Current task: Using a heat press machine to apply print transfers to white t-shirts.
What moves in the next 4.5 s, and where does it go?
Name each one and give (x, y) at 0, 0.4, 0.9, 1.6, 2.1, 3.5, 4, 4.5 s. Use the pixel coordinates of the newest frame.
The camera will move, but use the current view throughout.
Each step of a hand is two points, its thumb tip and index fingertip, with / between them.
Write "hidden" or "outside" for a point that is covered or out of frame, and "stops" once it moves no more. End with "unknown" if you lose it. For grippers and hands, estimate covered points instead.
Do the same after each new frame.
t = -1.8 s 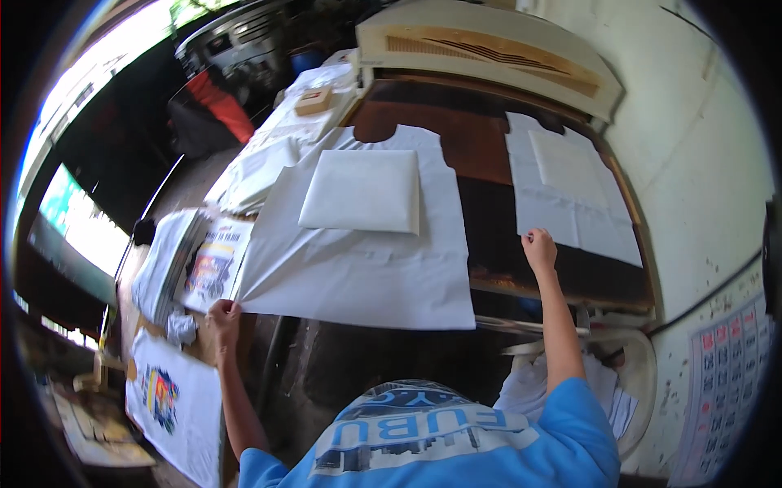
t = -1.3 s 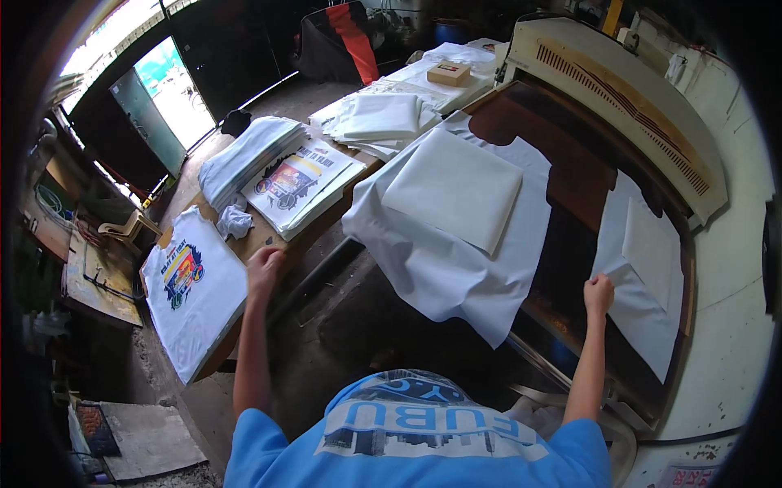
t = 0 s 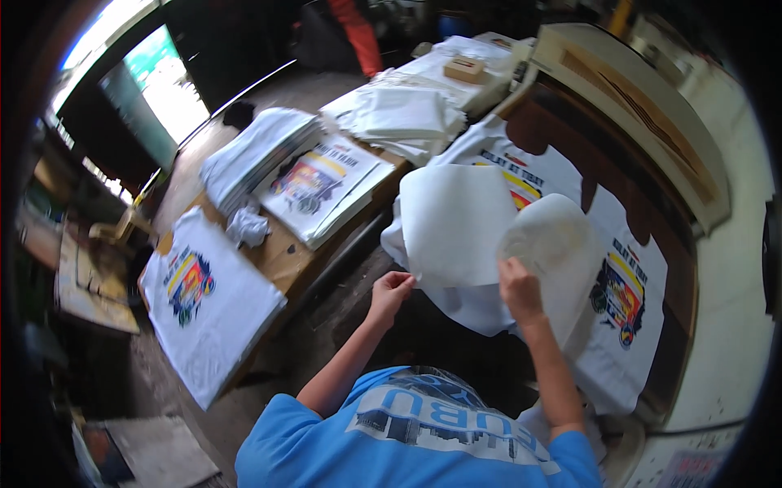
white transfer paper sheet: (455, 226) (446, 232) (455, 231) (367, 177) (375, 86) (405, 114) stops
white transfer paper sheet: (552, 256) (463, 231) (465, 231) (407, 185) (396, 88) (409, 115) stops
left hand: (413, 278)/(413, 278) (409, 294)/(416, 296) (420, 288)/(420, 289) (307, 238)/(316, 241) (282, 254)/(266, 257) unknown
right hand: (505, 275)/(503, 273) (434, 310)/(433, 308) (443, 310)/(453, 301) (386, 164)/(382, 171) (388, 47)/(388, 47) (409, 142)/(403, 147) (359, 169)/(357, 172) (336, 286)/(335, 291)

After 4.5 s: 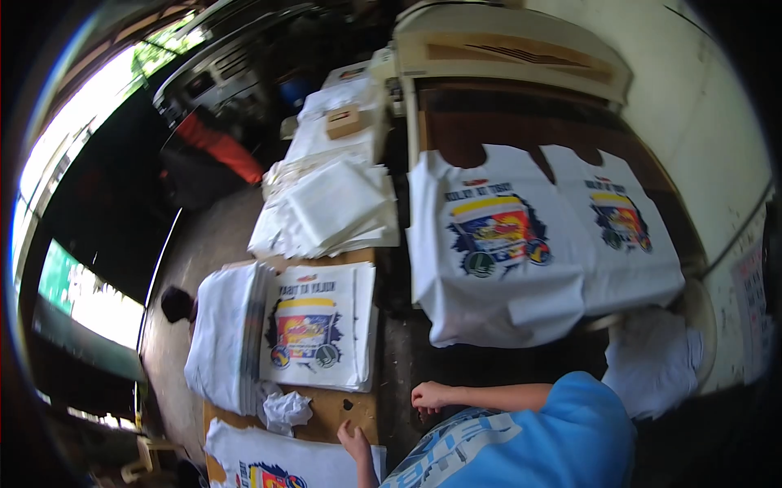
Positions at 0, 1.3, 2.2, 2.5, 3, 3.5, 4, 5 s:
white printed shirt panel: (491, 244) (491, 244) (491, 244) (491, 244) (491, 244) (523, 331) (526, 337) (532, 462)
white printed shirt panel: (617, 232) (611, 239) (600, 208) (565, 153) (502, 251) (503, 255) (508, 272) (515, 457)
left hand: (358, 429)/(348, 421) (577, 327)/(574, 333) (519, 204)/(519, 205) (462, 194)/(455, 183) (428, 347)/(428, 344) (445, 346)/(446, 343) (442, 372)/(445, 375) outside
right hand: (415, 405)/(416, 408) (667, 309)/(664, 311) (696, 203)/(692, 193) (687, 200)/(682, 198) (611, 287)/(607, 289) (603, 310)/(598, 309) (599, 311)/(595, 309) (628, 339)/(624, 339)

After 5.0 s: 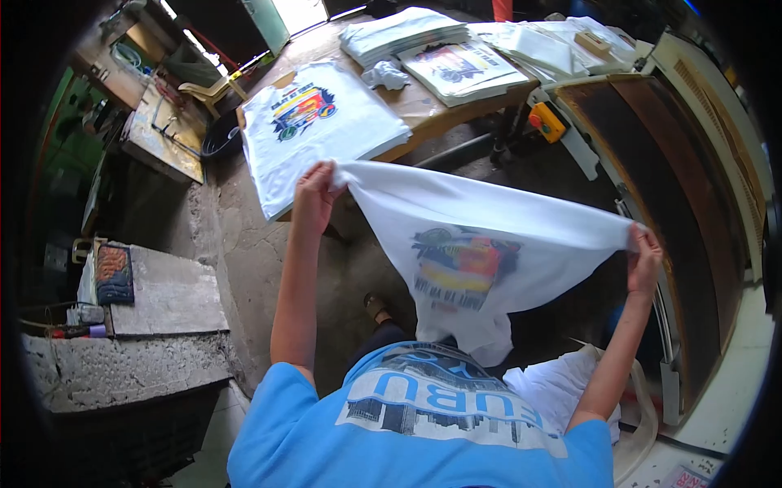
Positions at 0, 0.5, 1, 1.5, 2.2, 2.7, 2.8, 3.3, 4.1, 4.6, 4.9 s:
white printed shirt panel: (470, 244) (312, 169) (241, 148) hidden hidden (318, 147) (322, 155) hidden hidden hidden hidden
white printed shirt panel: (477, 201) (329, 126) (251, 110) (272, 123) (263, 59) (300, 114) (302, 118) (307, 127) (313, 130) stops
left hand: (327, 164)/(333, 163) (182, 174)/(190, 163) (123, 197)/(128, 186) (152, 158)/(150, 157) (172, 115)/(167, 116) (265, 207)/(261, 206) (269, 213)/(266, 212) (275, 225)/(273, 223) (308, 232)/(316, 227) (405, 286)/(414, 284) (448, 333)/(455, 332)
right hand: (637, 227)/(634, 227) (570, 75)/(575, 64) outside outside (354, 5)/(354, 3) (404, 118)/(403, 116) (407, 126)/(408, 124) (419, 133)/(420, 132) (452, 350)/(453, 347) (520, 443)/(520, 444) (540, 454)/(545, 456)

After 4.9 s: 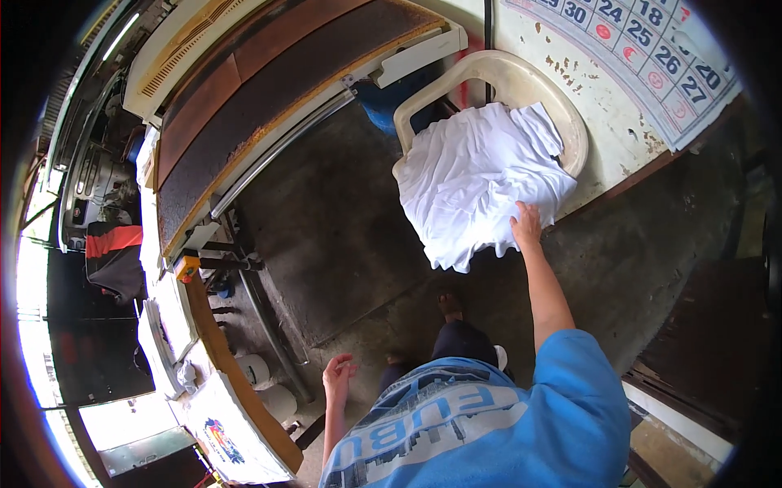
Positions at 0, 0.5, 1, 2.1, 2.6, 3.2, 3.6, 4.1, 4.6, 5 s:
blank white shirt panel: (483, 183) (477, 192) (426, 235) (357, 328) (260, 302) (239, 355) (173, 288) (180, 262) (202, 203) (205, 185)
blank white shirt panel: hidden hidden hidden hidden (401, 182) (522, 101) (334, 51) stops
left hand: (347, 366)/(349, 357) (379, 311)/(370, 291) (382, 248)/(393, 247) (314, 283)/(320, 291) (207, 344)/(211, 335) (198, 355)/(198, 347) (145, 319)/(144, 307) (130, 299)/(133, 288) (153, 249)/(150, 247) (183, 238)/(180, 242)
right hand: (516, 216)/(519, 207) (483, 196)/(483, 193) (443, 134)/(434, 131) (318, 291)/(327, 284) (434, 152)/(419, 149) outside (190, 129)/(193, 112) (179, 206)/(176, 212) (237, 104)/(246, 100) (240, 173)/(242, 165)

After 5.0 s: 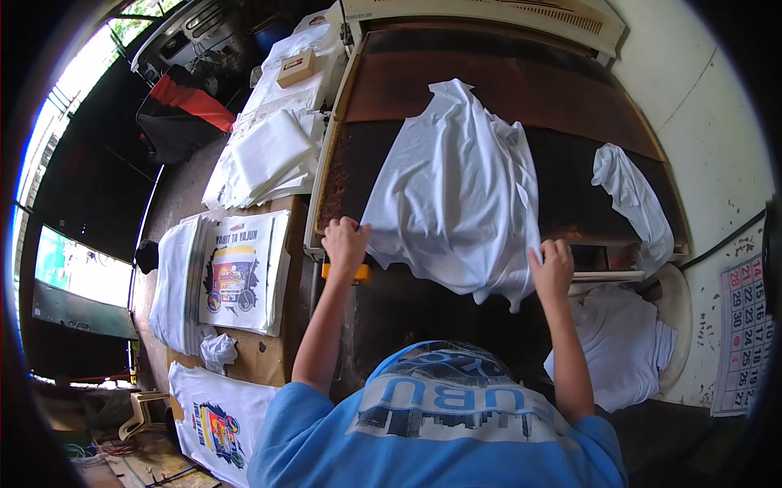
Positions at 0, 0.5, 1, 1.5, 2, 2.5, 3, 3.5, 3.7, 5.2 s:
blank white shirt panel: (455, 201) (460, 195) (421, 140) (450, 97) (439, 52) (440, 105) (442, 108) (440, 115) (448, 120) (448, 120)
left hand: (363, 227)/(351, 226) (361, 220)/(358, 221) (197, 113)/(194, 101) (311, 22)/(310, 13) (324, 45)/(317, 29) (353, 133)/(349, 122) (346, 152)/(346, 150) (337, 170)/(337, 165) (317, 186)/(316, 178) (629, 237)/(630, 229)
right hand: (532, 252)/(544, 251) (559, 249)/(562, 246) (656, 135)/(643, 121) (559, 4)/(554, 3) (546, 34)/(544, 34) (533, 126)/(536, 130) (558, 154)/(564, 164) (561, 174)/(566, 178) (576, 187)/(580, 192) (637, 250)/(642, 248)

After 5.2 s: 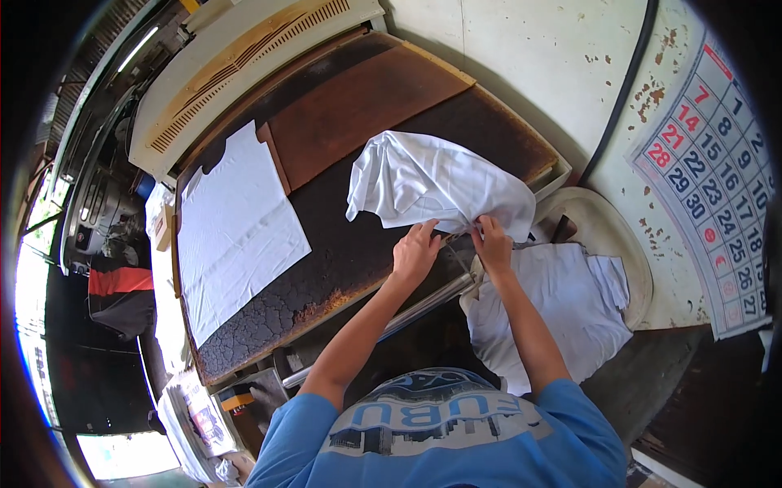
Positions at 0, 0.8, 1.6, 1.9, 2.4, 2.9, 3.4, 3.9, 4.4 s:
blank white shirt panel: (437, 185) (496, 209) (415, 167) (347, 126) (313, 104) (308, 77) (346, 81) (355, 116) (362, 124)
left hand: (438, 237)/(435, 225) (382, 169)/(387, 164) (182, 190)/(171, 164) (146, 199)/(144, 164) (105, 173)/(108, 155) (182, 103)/(173, 98) (256, 130)/(249, 127) (306, 189)/(304, 182) (311, 211)/(312, 211)
right hand: (477, 229)/(482, 222) (573, 116)/(554, 118) (578, 15)/(555, 7) outside outside outside (422, 34)/(427, 37) (456, 105)/(460, 109) (487, 104)/(495, 107)

